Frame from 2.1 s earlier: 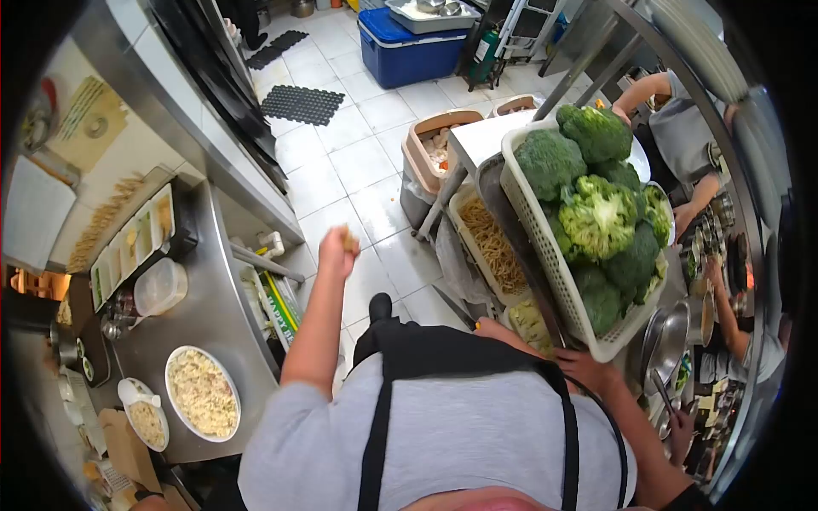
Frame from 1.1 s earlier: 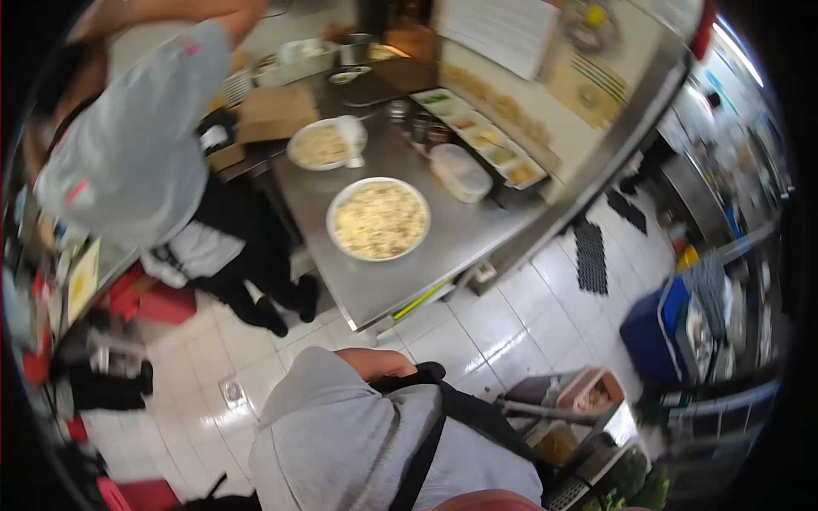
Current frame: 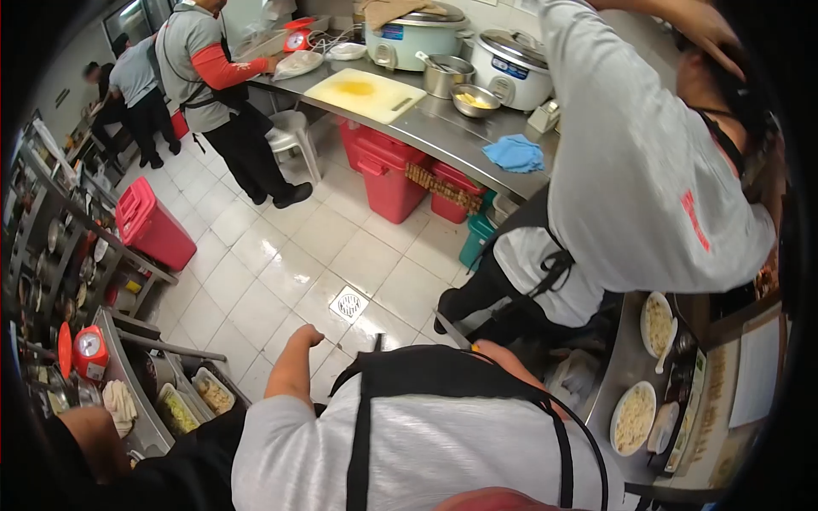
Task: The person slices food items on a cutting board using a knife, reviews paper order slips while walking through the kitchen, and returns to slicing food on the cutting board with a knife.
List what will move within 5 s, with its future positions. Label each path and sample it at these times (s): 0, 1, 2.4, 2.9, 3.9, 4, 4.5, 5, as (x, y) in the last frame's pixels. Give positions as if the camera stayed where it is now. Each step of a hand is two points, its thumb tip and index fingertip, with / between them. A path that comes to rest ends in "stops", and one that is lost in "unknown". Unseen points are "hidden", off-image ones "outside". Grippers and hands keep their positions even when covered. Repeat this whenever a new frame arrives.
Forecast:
long knife with orange handle: (458, 337) (407, 99) (415, 105) stops
clear plastic cup of milky brown drink: hidden (526, 78) (565, 115) (568, 125) (339, 24) (328, 23) (321, 21) (338, 20)
left hand: (322, 335)/(314, 334) (294, 249)/(287, 253) (353, 88)/(346, 80) (352, 92)/(347, 83) (297, 85)/(298, 83) (289, 85)/(291, 83) (271, 76)/(272, 74) (276, 70)/(276, 67)
right hand: (472, 355)/(473, 351) (411, 113)/(415, 106) (561, 108)/(586, 115) (567, 114)/(587, 118) (343, 21)/(352, 14) (330, 20)/(341, 14) (318, 17)/(330, 11) (333, 20)/(343, 9)

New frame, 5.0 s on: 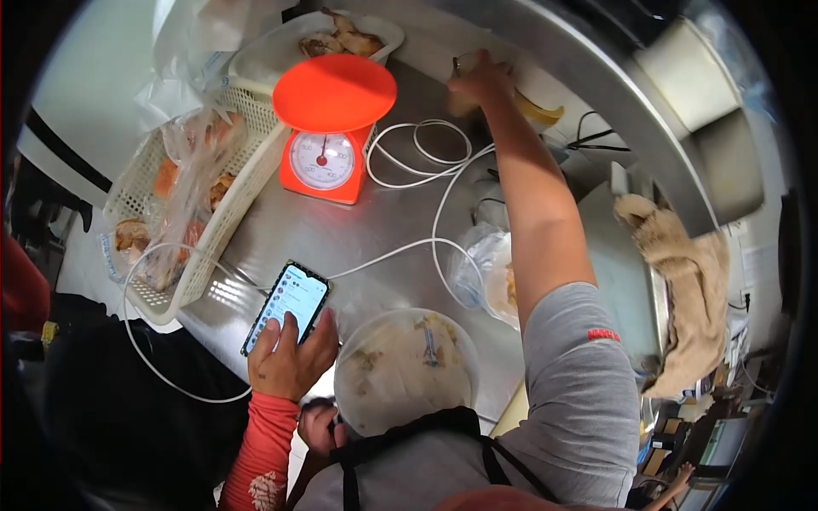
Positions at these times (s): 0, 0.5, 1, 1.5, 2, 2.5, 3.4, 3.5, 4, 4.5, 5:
peeled chunk of ginger: hidden hidden hidden hidden hidden hidden hidden hidden (626, 399) (624, 399) (524, 395)
left hand: (324, 378)/(317, 363) (298, 336)/(300, 320) (321, 358)/(330, 331) (320, 396)/(311, 380) (386, 458)/(367, 456) (431, 448)/(405, 448) (637, 432)/(639, 424) (629, 422)/(632, 412) (654, 432)/(645, 431) (647, 446)/(644, 442) (561, 456)/(567, 439)
right hand: (453, 86)/(484, 50) (442, 81)/(462, 54) (510, 254)/(533, 202) (595, 464)/(605, 451) (585, 484)/(594, 475) (590, 468)/(604, 457) (607, 476)/(610, 474) stops

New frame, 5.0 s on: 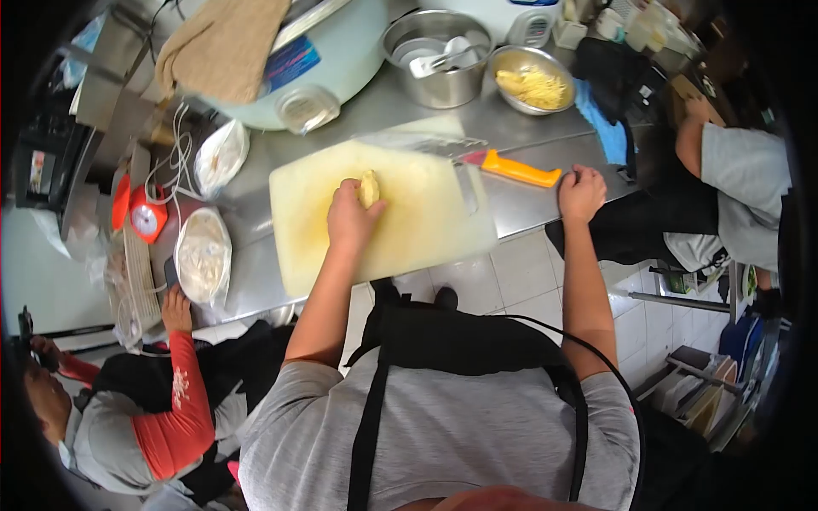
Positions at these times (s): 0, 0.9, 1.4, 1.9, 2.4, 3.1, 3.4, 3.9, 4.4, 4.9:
long knife with orange handle: (467, 156) (455, 154) (420, 210) (382, 230) (377, 230) (368, 234) (371, 235) (367, 228) (443, 206) (378, 239)
peeled chunk of ginger: (369, 189) (357, 196) (351, 194) (335, 208) stops
left hand: (380, 204)/(356, 185) (358, 215)/(346, 185) (349, 208)/(338, 189) (350, 217)/(321, 199) (344, 225)/(330, 207) stops
right hand: (572, 175)/(577, 168) (476, 177)/(471, 156) (435, 246)/(434, 221) (401, 260)/(393, 235) (405, 269)/(397, 240) (402, 272)/(396, 243) (406, 272)/(398, 243) (402, 264)/(395, 239) (453, 252)/(456, 222) (413, 282)/(405, 252)

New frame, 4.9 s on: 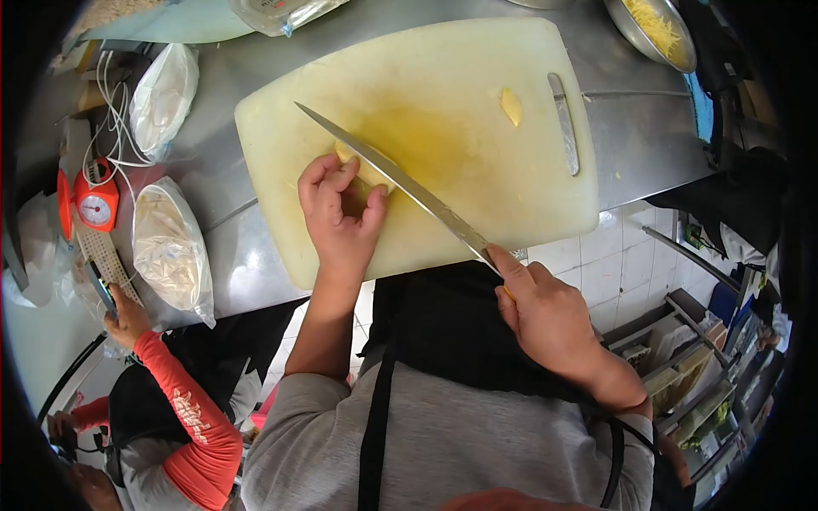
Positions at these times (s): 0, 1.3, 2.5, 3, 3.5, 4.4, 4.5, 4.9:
long knife with orange handle: (437, 210) (420, 203) (432, 199) (416, 203) (414, 196) (402, 195) (399, 193) (404, 182)
right hand: (505, 293)/(496, 248) (497, 288)/(486, 240) (499, 272)/(490, 230) (493, 284)/(480, 237) (487, 273)/(477, 231) (484, 275)/(470, 231) (480, 270)/(468, 228) (470, 254)/(462, 218)

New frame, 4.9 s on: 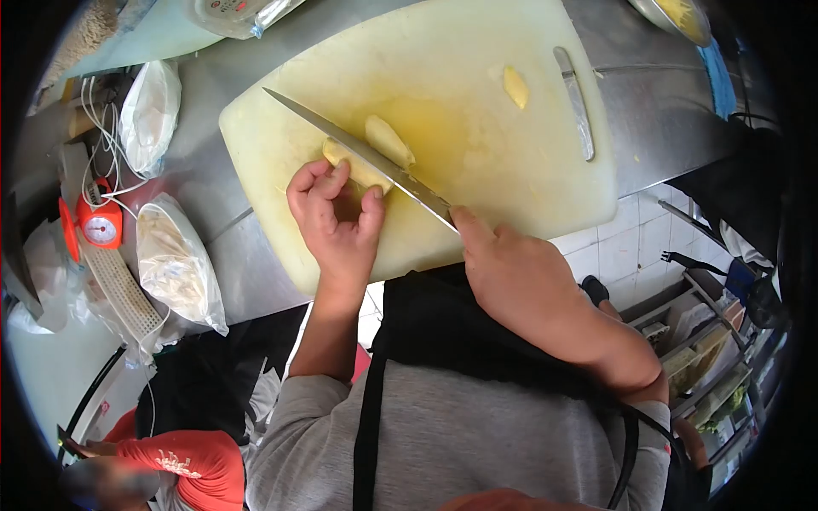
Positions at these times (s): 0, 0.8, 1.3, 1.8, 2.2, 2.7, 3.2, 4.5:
long knife with orange handle: (401, 180) (392, 194) (390, 192) (404, 183) (407, 187) (406, 187) (407, 188) (388, 194)
left hand: (376, 189)/(345, 166) (373, 191)/(344, 171) (372, 190)/(343, 170) (375, 190)/(345, 167) (398, 179)/(381, 151) (388, 173)/(381, 154) (378, 165)/(367, 141) (370, 192)/(348, 181)
right hand: (478, 254)/(468, 215) (478, 275)/(467, 232) (476, 272)/(463, 228) (481, 255)/(473, 221) (482, 257)/(473, 226) (482, 258)/(471, 224) (482, 258)/(472, 225) (473, 274)/(463, 233)

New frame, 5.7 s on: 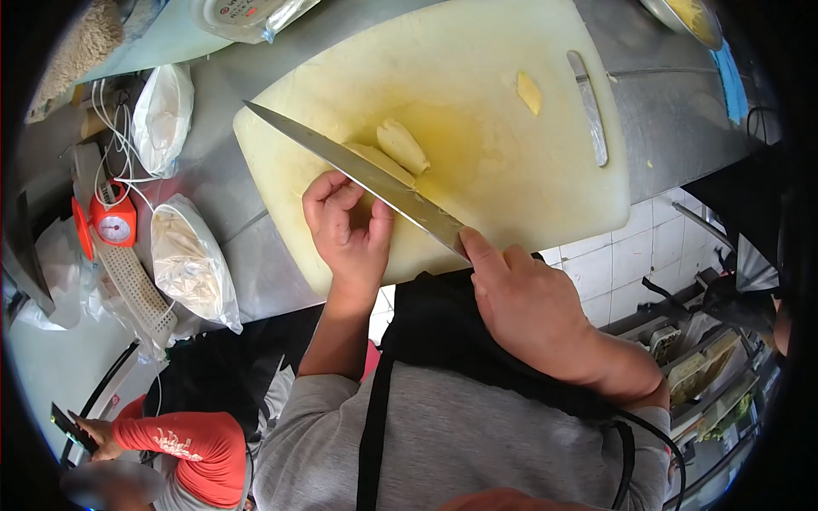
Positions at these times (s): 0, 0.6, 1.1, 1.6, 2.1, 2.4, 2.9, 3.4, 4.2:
long knife with orange handle: (400, 198) (407, 196) (402, 196) (404, 198) (407, 193) (408, 183) (398, 200) (396, 195) (402, 184)
right hand: (486, 279)/(477, 239) (494, 276)/(485, 244) (484, 276)/(478, 239) (488, 276)/(481, 241) (492, 274)/(485, 250) (481, 257)/(473, 226) (479, 276)/(474, 242) (478, 276)/(472, 241) (466, 253)/(462, 231)

